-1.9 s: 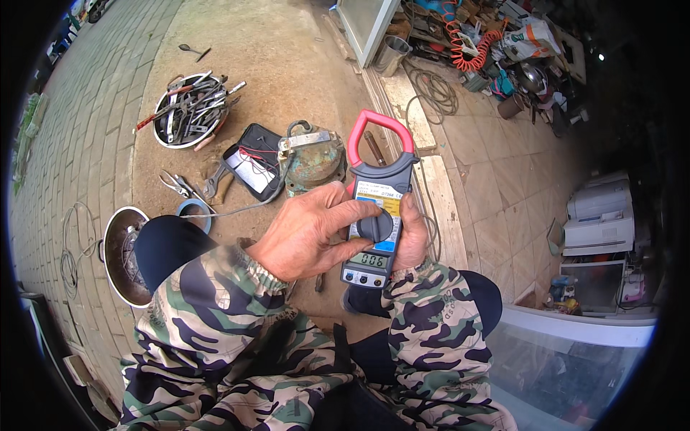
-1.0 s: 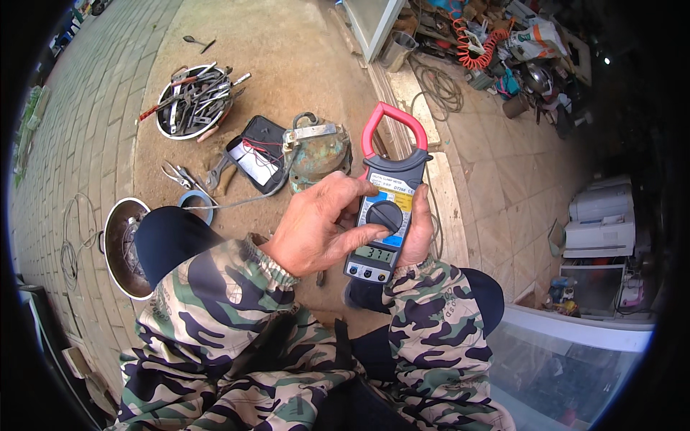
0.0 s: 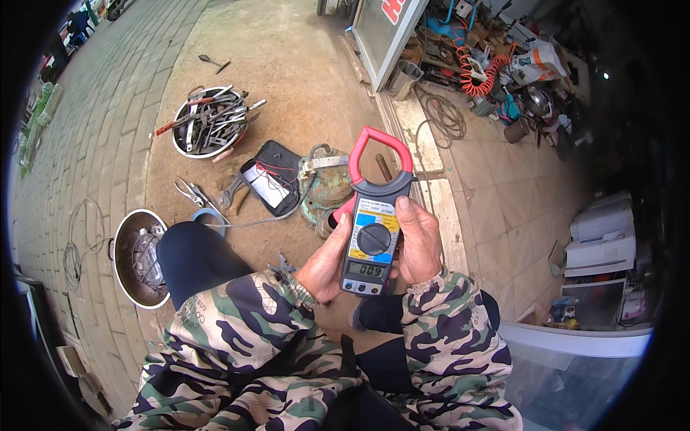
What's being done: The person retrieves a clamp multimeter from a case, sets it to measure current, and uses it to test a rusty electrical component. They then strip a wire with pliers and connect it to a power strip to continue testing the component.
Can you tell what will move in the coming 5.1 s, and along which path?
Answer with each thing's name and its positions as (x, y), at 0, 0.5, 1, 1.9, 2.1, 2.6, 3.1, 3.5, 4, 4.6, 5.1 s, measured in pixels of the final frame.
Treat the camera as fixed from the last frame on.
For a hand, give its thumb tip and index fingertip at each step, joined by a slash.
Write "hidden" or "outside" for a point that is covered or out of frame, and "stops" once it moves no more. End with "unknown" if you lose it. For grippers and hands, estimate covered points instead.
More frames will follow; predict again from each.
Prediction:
right hand: (403, 198)/(378, 203) (401, 200)/(376, 207) (402, 201)/(377, 209) (403, 201)/(377, 209) (403, 201)/(377, 208) (404, 201)/(378, 210) (403, 203)/(378, 209) (402, 204)/(376, 210) (402, 204)/(376, 209) (402, 203)/(377, 206) (363, 242)/(381, 233)

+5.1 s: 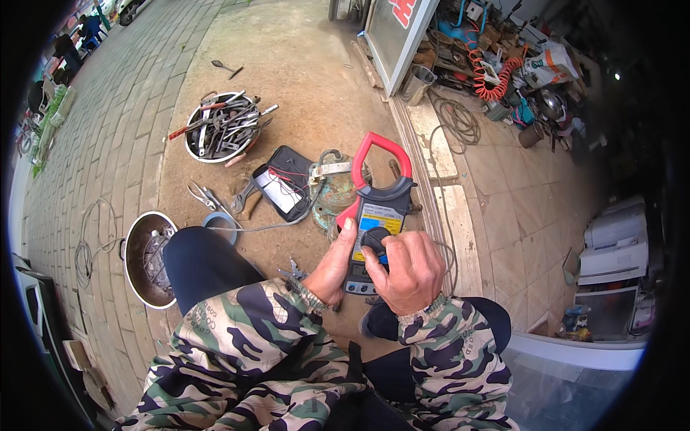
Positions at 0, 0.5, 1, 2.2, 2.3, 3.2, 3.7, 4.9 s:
clamp multimeter with red jaws: (379, 214) (383, 215) (378, 216) (380, 215) (380, 215) (376, 206) (371, 210) (364, 219)
left hand: (345, 216)/(381, 224) (350, 224)/(380, 234) (344, 219)/(383, 230) (341, 214)/(385, 226) (340, 213)/(385, 225) (354, 218)/(382, 224) (334, 216)/(372, 221) (325, 208)/(371, 211)
right hand: (371, 250)/(389, 241) (374, 248)/(392, 255) (377, 246)/(392, 253) (404, 231)/(405, 239) (404, 231)/(405, 239) (378, 233)/(387, 237) (369, 243)/(379, 242) (370, 249)/(377, 233)

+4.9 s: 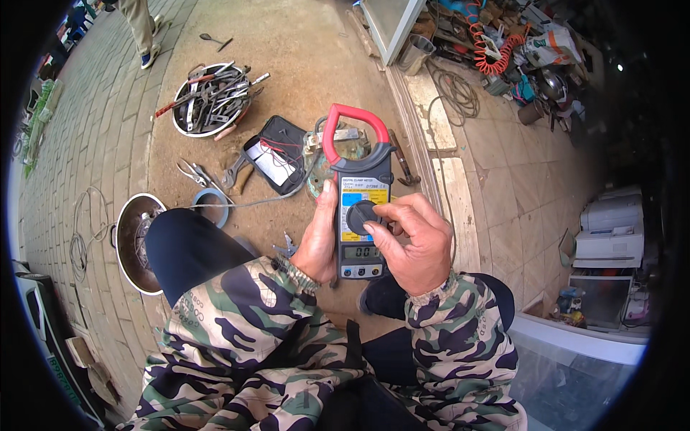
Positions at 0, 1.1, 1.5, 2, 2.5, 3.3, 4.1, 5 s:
clamp multimeter with red jaws: (364, 191) (366, 193) (365, 194) (369, 194) (370, 196) (366, 193) (368, 196) (439, 193)
left hand: (321, 180)/(372, 182) (328, 180)/(373, 185) (328, 181)/(372, 183) (332, 181)/(373, 184) (335, 184)/(375, 187) (329, 180)/(372, 185) (330, 181)/(374, 187) (360, 202)/(376, 227)
right hand: (372, 224)/(379, 207) (379, 223)/(380, 207) (377, 226)/(380, 210) (371, 229)/(381, 220) (371, 226)/(385, 230) (400, 202)/(402, 207) (371, 232)/(375, 215) (452, 205)/(416, 170)

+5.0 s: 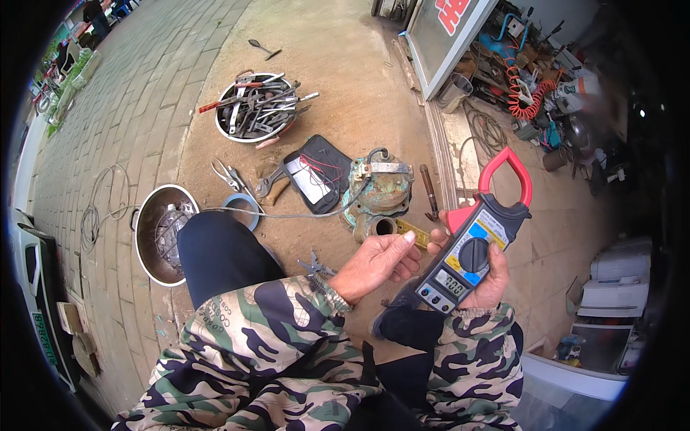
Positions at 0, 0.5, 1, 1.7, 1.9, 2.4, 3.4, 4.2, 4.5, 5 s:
clamp multimeter with red jaws: (484, 231) (500, 229) (473, 232) (443, 244) (436, 247) (432, 247) (431, 226) (434, 212) (430, 212) (427, 216)
rusty green pump cover with handle: (381, 184) (390, 181) (381, 187) (358, 152) (357, 143) (357, 146) (366, 150) (372, 164) stops
left hand: (409, 232)/(417, 258) (387, 174)/(401, 144) (369, 177)/(386, 162) (341, 131)/(356, 129) (339, 130)/(351, 127) (338, 130)/(349, 128) (352, 124)/(367, 120) (351, 137)/(367, 133) (355, 142)/(365, 139) (350, 143)/(363, 141)
right hand: (496, 242)/(464, 207) (508, 238)/(474, 201) (478, 242)/(447, 217) (446, 247)/(419, 241) (441, 253)/(412, 243) (427, 267)/(413, 257) (436, 227)/(406, 222) (441, 210)/(413, 216) (436, 212)/(420, 213) (432, 213)/(425, 211)

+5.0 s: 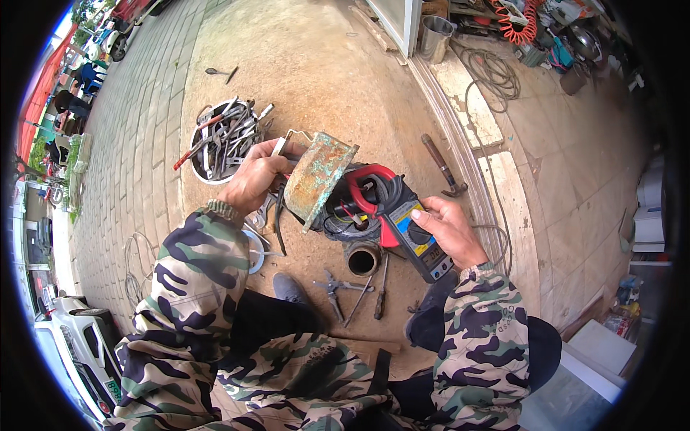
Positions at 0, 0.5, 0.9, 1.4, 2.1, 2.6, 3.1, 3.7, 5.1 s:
clamp multimeter with red jaws: (406, 219) (405, 220) (417, 181) (413, 180) (410, 195) (406, 212) stops
left hand: (289, 168)/(306, 158) (295, 166)/(311, 157) (294, 166)/(311, 160) (295, 166)/(309, 157) (287, 178)/(296, 169) (296, 168)/(305, 161) (290, 166)/(294, 153) (119, 138)/(133, 118) (265, 262)/(246, 244)
right hand: (413, 212)/(411, 205) (403, 219)/(407, 217) (418, 190)/(429, 163) (409, 188)/(415, 171) (401, 173)/(409, 189) (457, 167)/(470, 156) (484, 185)/(492, 167) (509, 176)/(514, 155) (375, 292)/(372, 282)

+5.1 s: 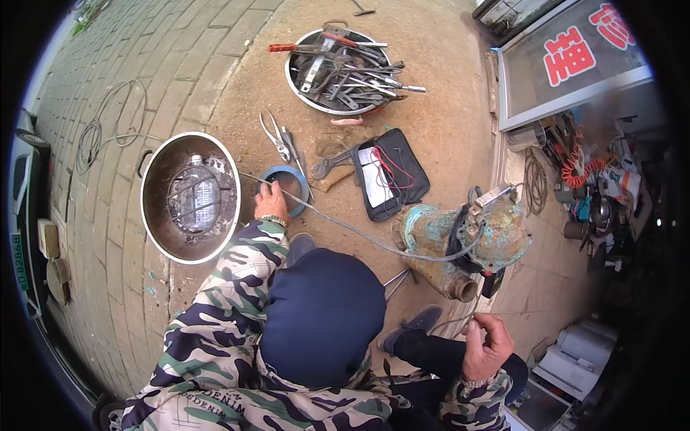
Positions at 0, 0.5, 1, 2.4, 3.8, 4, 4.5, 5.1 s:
long grey power cable: (328, 218) (331, 221) (335, 234) (314, 222) (346, 221) (348, 219) (336, 257) (564, 358)
left hand: (282, 214)/(274, 183) (271, 202)/(273, 193) (278, 212)/(278, 209) (264, 182)/(266, 186) (333, 252)/(340, 250) (335, 280)/(342, 277) (245, 183)/(256, 180) (359, 228)/(348, 236)
right hand: (473, 323)/(477, 316) (406, 323)/(409, 314) (362, 310)/(365, 302) (373, 268)/(375, 264) (362, 244)/(376, 235) (339, 241)/(344, 245) (346, 300)/(350, 284) (406, 321)/(423, 294)

